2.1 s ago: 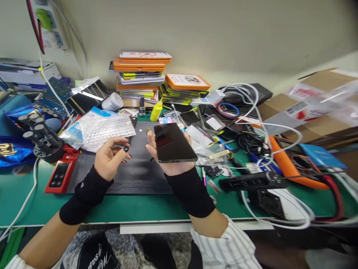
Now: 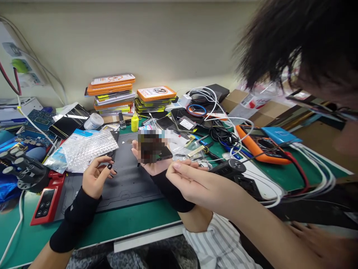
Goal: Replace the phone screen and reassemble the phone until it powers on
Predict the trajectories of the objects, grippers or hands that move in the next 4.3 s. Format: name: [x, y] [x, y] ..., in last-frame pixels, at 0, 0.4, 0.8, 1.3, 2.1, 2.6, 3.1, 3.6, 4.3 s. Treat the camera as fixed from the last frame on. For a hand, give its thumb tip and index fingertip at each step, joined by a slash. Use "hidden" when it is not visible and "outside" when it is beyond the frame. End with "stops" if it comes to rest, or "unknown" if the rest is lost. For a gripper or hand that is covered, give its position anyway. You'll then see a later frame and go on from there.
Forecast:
black smartphone with replacement screen: [155, 149] [154, 149] [153, 150] [150, 151] [152, 149] [151, 146] [159, 139] [156, 139] [155, 143]
left hand: [111, 165]/[110, 159] [111, 165]/[110, 160] [108, 164]/[107, 159] [108, 164]/[107, 159] [108, 165]/[108, 160] [134, 164]/[137, 156] [165, 151]/[164, 148] [163, 150]/[165, 147] [114, 142]/[114, 141]
right hand: [179, 174]/[200, 169] [173, 171]/[185, 164] [171, 168]/[177, 161] [169, 159]/[181, 159] [172, 167]/[190, 160] [174, 165]/[172, 157] [177, 167]/[186, 190] [177, 171]/[191, 161] [181, 159]/[205, 160]

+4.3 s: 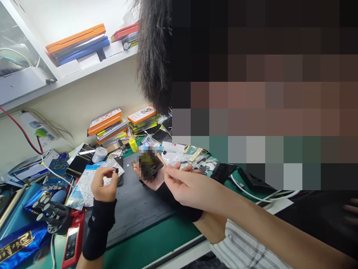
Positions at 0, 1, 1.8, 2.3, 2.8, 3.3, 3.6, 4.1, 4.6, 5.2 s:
left hand: [117, 171]/[116, 171] [116, 188]/[117, 197] [117, 189]/[117, 197] [117, 188]/[117, 197] [117, 188]/[117, 197] [117, 189]/[117, 197] [118, 189]/[118, 198] [118, 188]/[118, 198] [117, 189]/[118, 199] [154, 170]/[148, 164]
right hand: [176, 172]/[195, 169] [177, 171]/[181, 166] [170, 176]/[163, 168] [166, 189]/[163, 183] [166, 189]/[163, 181] [167, 188]/[164, 181] [169, 187]/[164, 179] [189, 189]/[182, 196] unknown

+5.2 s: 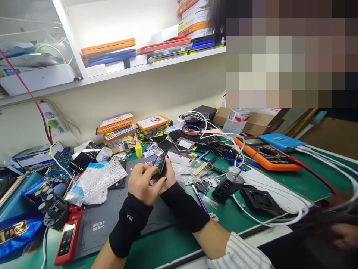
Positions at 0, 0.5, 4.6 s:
left hand: [162, 174]/[158, 168] [160, 171]/[161, 172] [114, 190]/[117, 187]
right hand: [164, 155]/[155, 165] [164, 157]/[158, 161] [194, 193]/[203, 185]

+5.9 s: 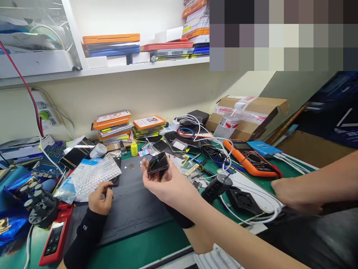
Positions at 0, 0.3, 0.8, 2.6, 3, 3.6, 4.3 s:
black smartphone with replacement screen: [158, 164] [159, 162] [162, 160] [188, 119] stops

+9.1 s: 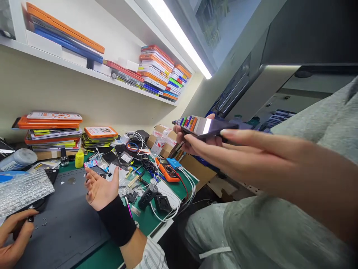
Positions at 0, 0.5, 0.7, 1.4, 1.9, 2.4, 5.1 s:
black smartphone with replacement screen: [204, 126] [204, 126] [204, 126] [204, 126] [204, 126] [129, 154] [93, 187]

